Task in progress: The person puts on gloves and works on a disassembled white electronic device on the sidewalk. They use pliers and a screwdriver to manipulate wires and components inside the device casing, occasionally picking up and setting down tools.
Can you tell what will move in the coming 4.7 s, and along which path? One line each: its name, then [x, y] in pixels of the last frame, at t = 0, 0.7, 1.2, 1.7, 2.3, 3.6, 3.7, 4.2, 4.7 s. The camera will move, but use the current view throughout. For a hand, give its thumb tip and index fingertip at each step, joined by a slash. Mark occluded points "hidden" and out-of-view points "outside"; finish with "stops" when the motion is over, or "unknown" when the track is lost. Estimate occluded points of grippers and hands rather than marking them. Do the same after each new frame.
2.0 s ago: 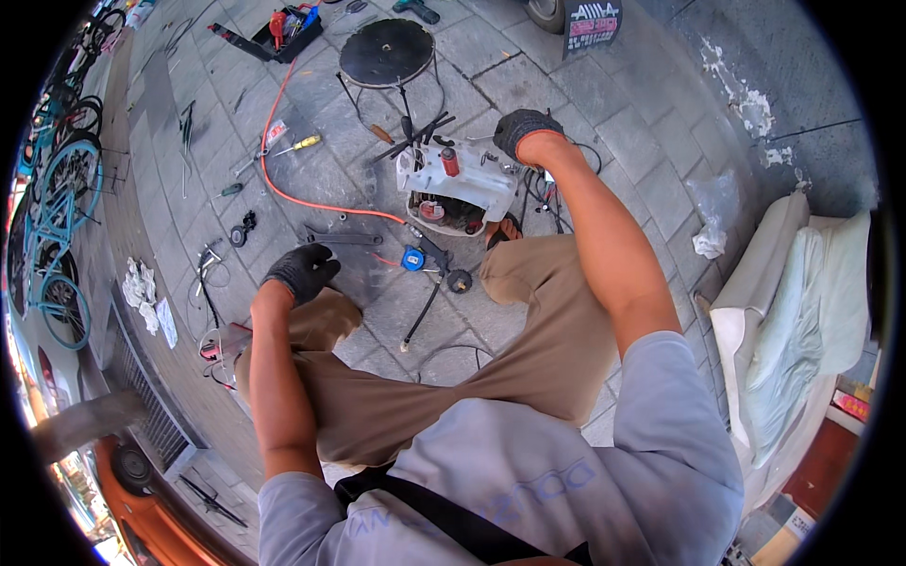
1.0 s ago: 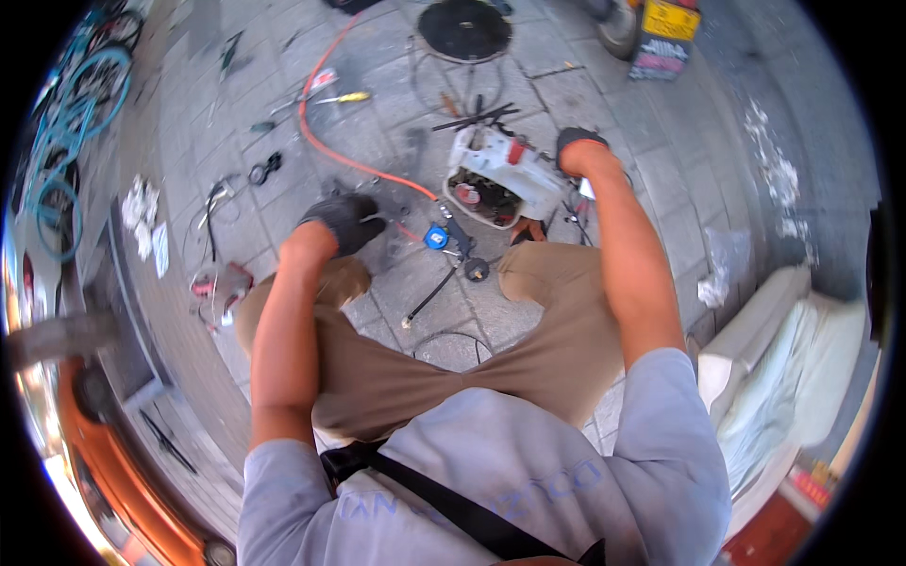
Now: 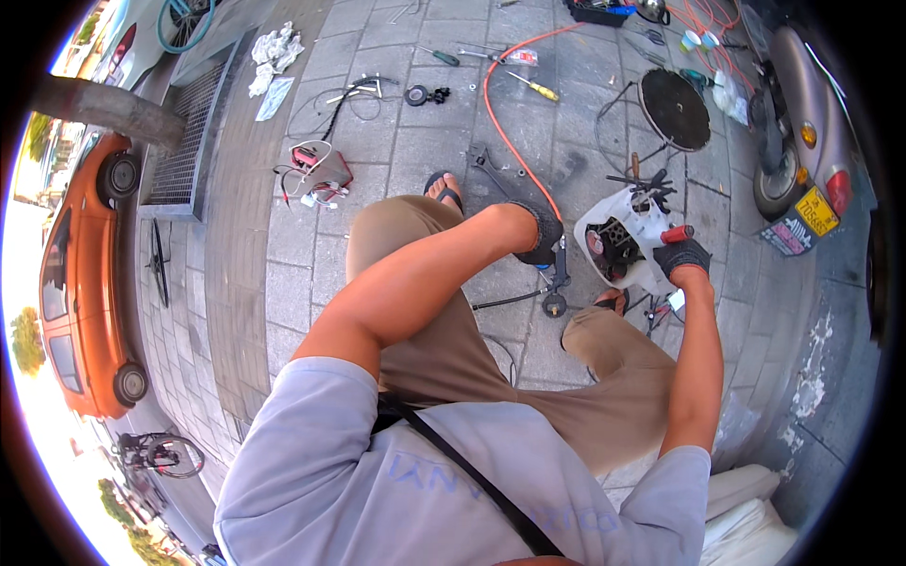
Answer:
metal pliers: hidden hidden [510, 2] [510, 2] [509, 0] [516, 9] [498, 8] [582, 83] [710, 164]
silver socket wrench: [481, 55] [481, 55] [481, 55] [481, 55] hidden [472, 36] [445, 52] [518, 76] [524, 89]
left hand: [541, 252]/[531, 241] [528, 245]/[517, 234] [522, 165]/[520, 151] [477, 61]/[477, 54] [487, 20]/[482, 16] [511, 61]/[505, 62] [474, 66]/[472, 76] [542, 81]/[536, 89] [546, 90]/[543, 102]
right hand: [664, 253]/[670, 251] [670, 268]/[685, 259] [554, 135]/[562, 137] [567, 95]/[571, 96] [578, 92]/[581, 94] [541, 57]/[543, 63] [486, 36]/[478, 48] [587, 101]/[578, 105] [729, 181]/[725, 180]

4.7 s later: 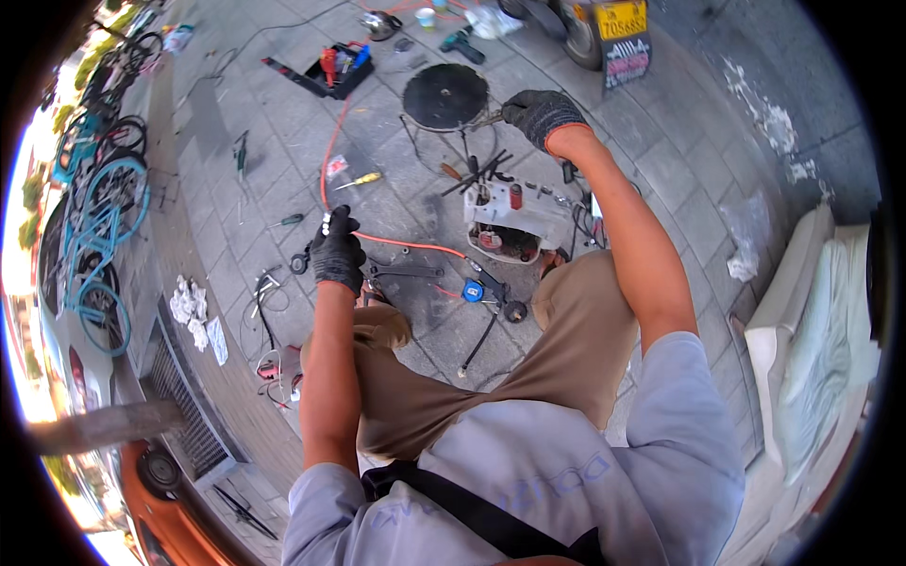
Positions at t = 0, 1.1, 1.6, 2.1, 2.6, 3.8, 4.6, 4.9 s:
metal pliers: [484, 120] [499, 163] hidden hidden hidden hidden hidden hidden
silver socket wrench: [326, 226] [409, 209] [396, 176] [426, 172] [443, 129] [466, 133] hidden hidden
left hand: [341, 208]/[349, 214] [400, 188]/[400, 170] [404, 188]/[405, 174] [434, 197]/[418, 162] [417, 184]/[391, 152] [431, 232]/[427, 203] [456, 283]/[452, 270] [455, 286]/[450, 271]
right hand: [512, 111]/[514, 109] [525, 168]/[523, 167] [527, 175]/[532, 170] [429, 178]/[449, 190] [474, 102]/[469, 109] [466, 153]/[474, 152] [510, 156]/[515, 163] [530, 113]/[539, 111]

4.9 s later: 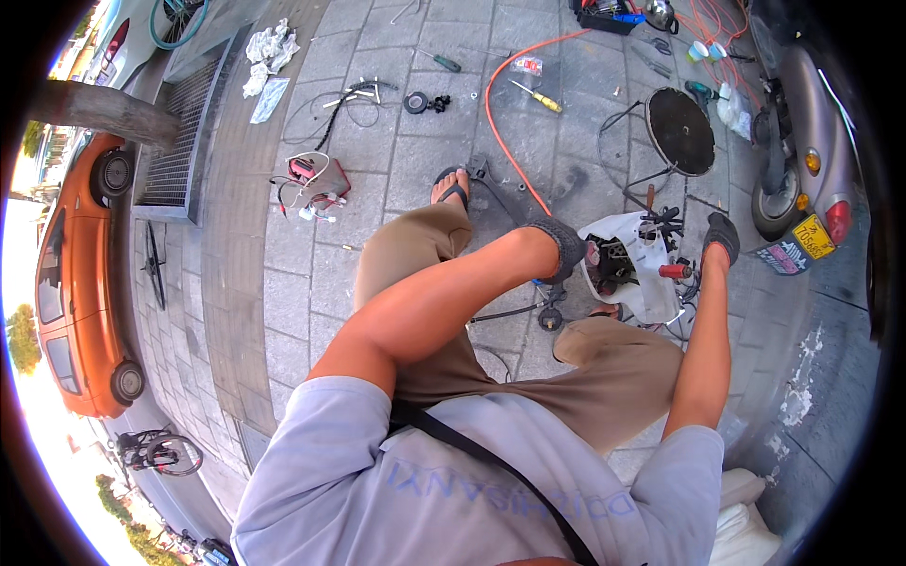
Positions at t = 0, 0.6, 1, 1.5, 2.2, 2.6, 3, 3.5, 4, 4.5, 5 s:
yellow-handled screwdriver: [541, 98] [541, 98] [541, 98] [535, 98] [607, 153] [696, 251] [699, 247] [698, 255] [682, 243] stops
left hand: [562, 273]/[566, 255] [538, 257]/[544, 240] [516, 260]/[520, 234] [490, 252]/[493, 230] [527, 261]/[531, 239] [540, 254]/[547, 231] [549, 252]/[555, 228] [545, 251]/[554, 228] [538, 218]/[542, 193] [513, 223]/[514, 198] [519, 242]/[520, 220]
right hand: [713, 212]/[715, 215] [584, 228]/[588, 216] [542, 211]/[547, 205] [554, 108]/[551, 103] [623, 161]/[625, 156] [714, 248]/[716, 247] [715, 245]/[718, 244] [717, 254]/[719, 251] [643, 278]/[638, 256] [552, 319]/[554, 307] [537, 328]/[544, 333]

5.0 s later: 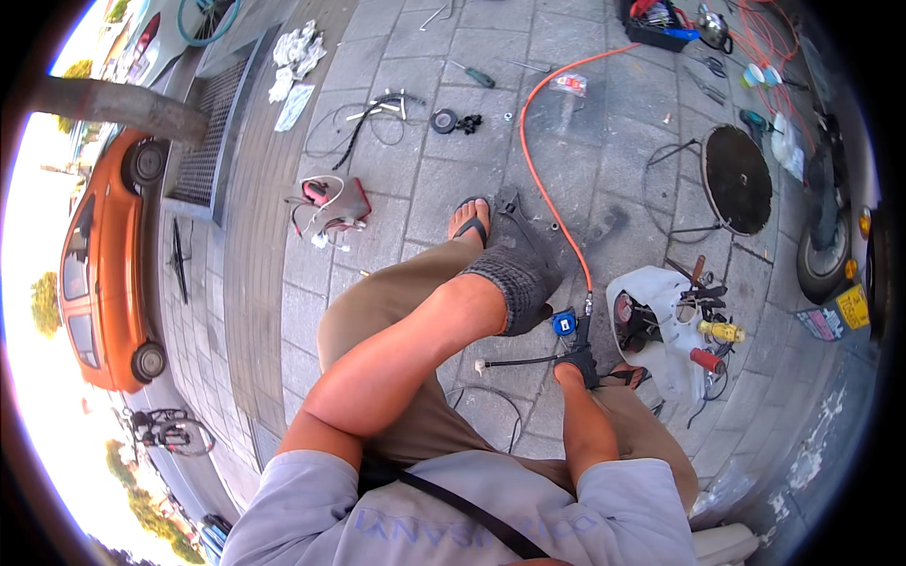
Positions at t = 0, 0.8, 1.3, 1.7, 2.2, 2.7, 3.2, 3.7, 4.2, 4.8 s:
white plastic tool jug: [658, 325] [658, 325] [658, 325] [662, 325] [663, 312] [662, 268] stops
tire inflator gun with gauge: [583, 337] [583, 231] [559, 178] stops
orange air hose: [522, 127] [501, 61] [486, 43] stops
left hand: [538, 311]/[543, 282] [554, 313]/[557, 288] [552, 306]/[561, 275] [553, 309]/[558, 277] [555, 283]/[561, 247] [567, 277]/[575, 242] [564, 302]/[571, 268] [573, 271]/[572, 248] [591, 239]/[598, 213] [518, 172]/[513, 157]
right hand: [558, 370]/[564, 375] [569, 232]/[567, 249] [559, 252]/[569, 242] [702, 367]/[710, 366] [690, 332]/[698, 326] [691, 287]/[701, 278] [476, 435]/[465, 424] [450, 421]/[443, 418] [468, 363]/[472, 358] [518, 314]/[517, 309]

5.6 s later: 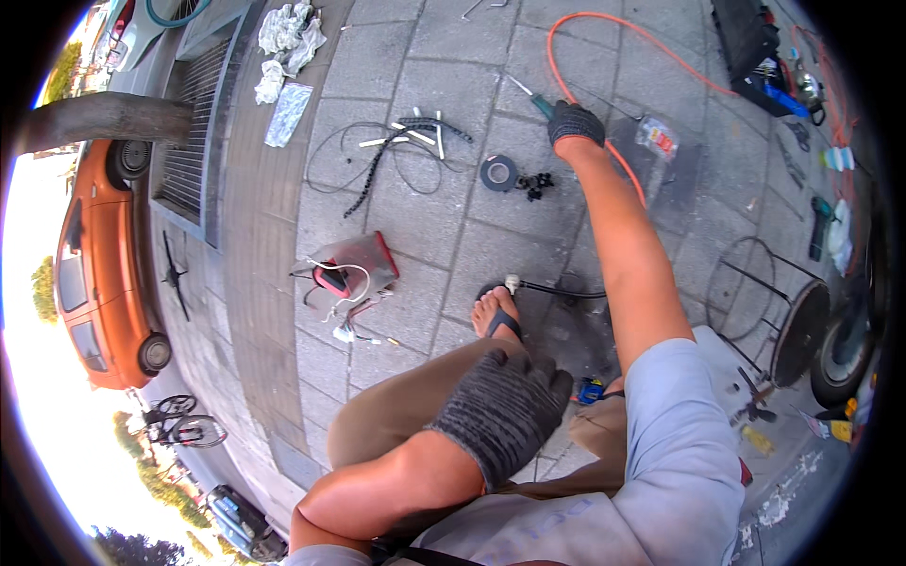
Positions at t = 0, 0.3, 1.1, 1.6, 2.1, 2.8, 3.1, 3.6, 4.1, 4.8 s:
green-handled screwdriver: [542, 105] [550, 141] [777, 474] [772, 457] [755, 433] stops
thin metal hex key: [612, 105] [612, 105] [612, 105] [612, 105] [612, 105] [612, 105] [612, 105] [612, 105] [617, 152] [748, 485]
small plastic bag with red label: [657, 137] [657, 137] [657, 137] [657, 137] [657, 137] [657, 137] [649, 194] stops
left hand: [546, 407]/[551, 387] [572, 429]/[578, 399] [612, 473]/[631, 422] [626, 465]/[647, 416] [623, 479]/[638, 437] [596, 506]/[613, 475] [558, 463]/[567, 436] [508, 438]/[512, 402] [525, 444]/[530, 423] [555, 428]/[566, 380]
right hand: [561, 116]/[562, 115] [555, 155]/[564, 148] [796, 467]/[804, 453] [792, 453]/[792, 442] [764, 430]/[779, 412] [762, 406]/[782, 389] [689, 253]/[694, 238] [623, 119]/[623, 108] [604, 181]/[613, 179] [768, 446]/[779, 427]

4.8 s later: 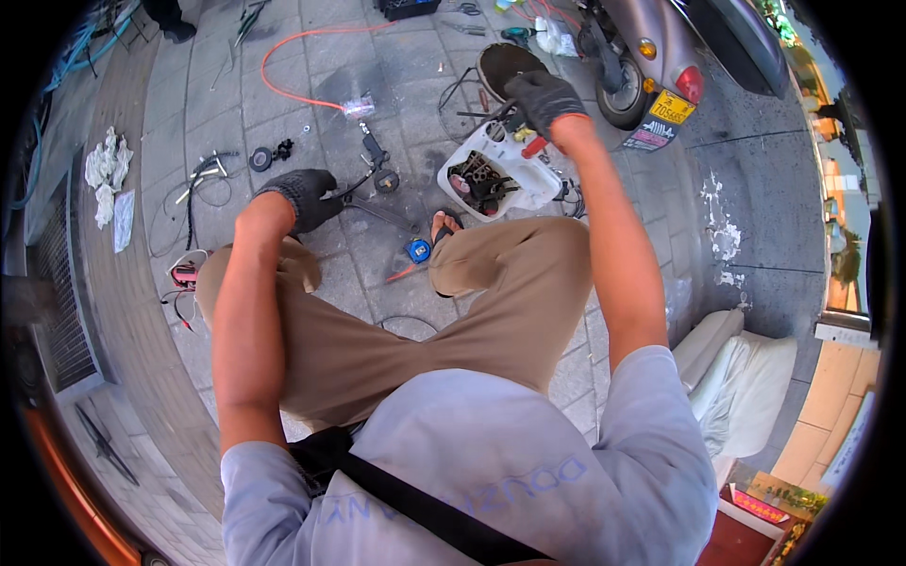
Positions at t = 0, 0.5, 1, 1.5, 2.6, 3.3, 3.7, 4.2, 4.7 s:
blue tape measure: [419, 250] [419, 250] [419, 250] [419, 250] [419, 250] [406, 256] [398, 270] hidden hidden
thin metal hex key: [503, 108] [539, 126] [527, 136] [514, 138] hidden hidden hidden hidden hidden
left hand: [337, 206]/[327, 184] [352, 193]/[343, 178] [352, 185]/[343, 166] [349, 192]/[340, 171] [295, 202]/[286, 181] [301, 215]/[294, 197] [346, 222]/[338, 213] [333, 231]/[338, 216] [342, 218]/[344, 213]
right hand: [509, 100]/[510, 92] [553, 115]/[548, 116] [556, 124]/[549, 123] [533, 126]/[535, 126] [420, 206]/[425, 203] [404, 262]/[405, 248] [392, 278]/[401, 259] [385, 259]/[394, 246] [428, 281]/[428, 274]

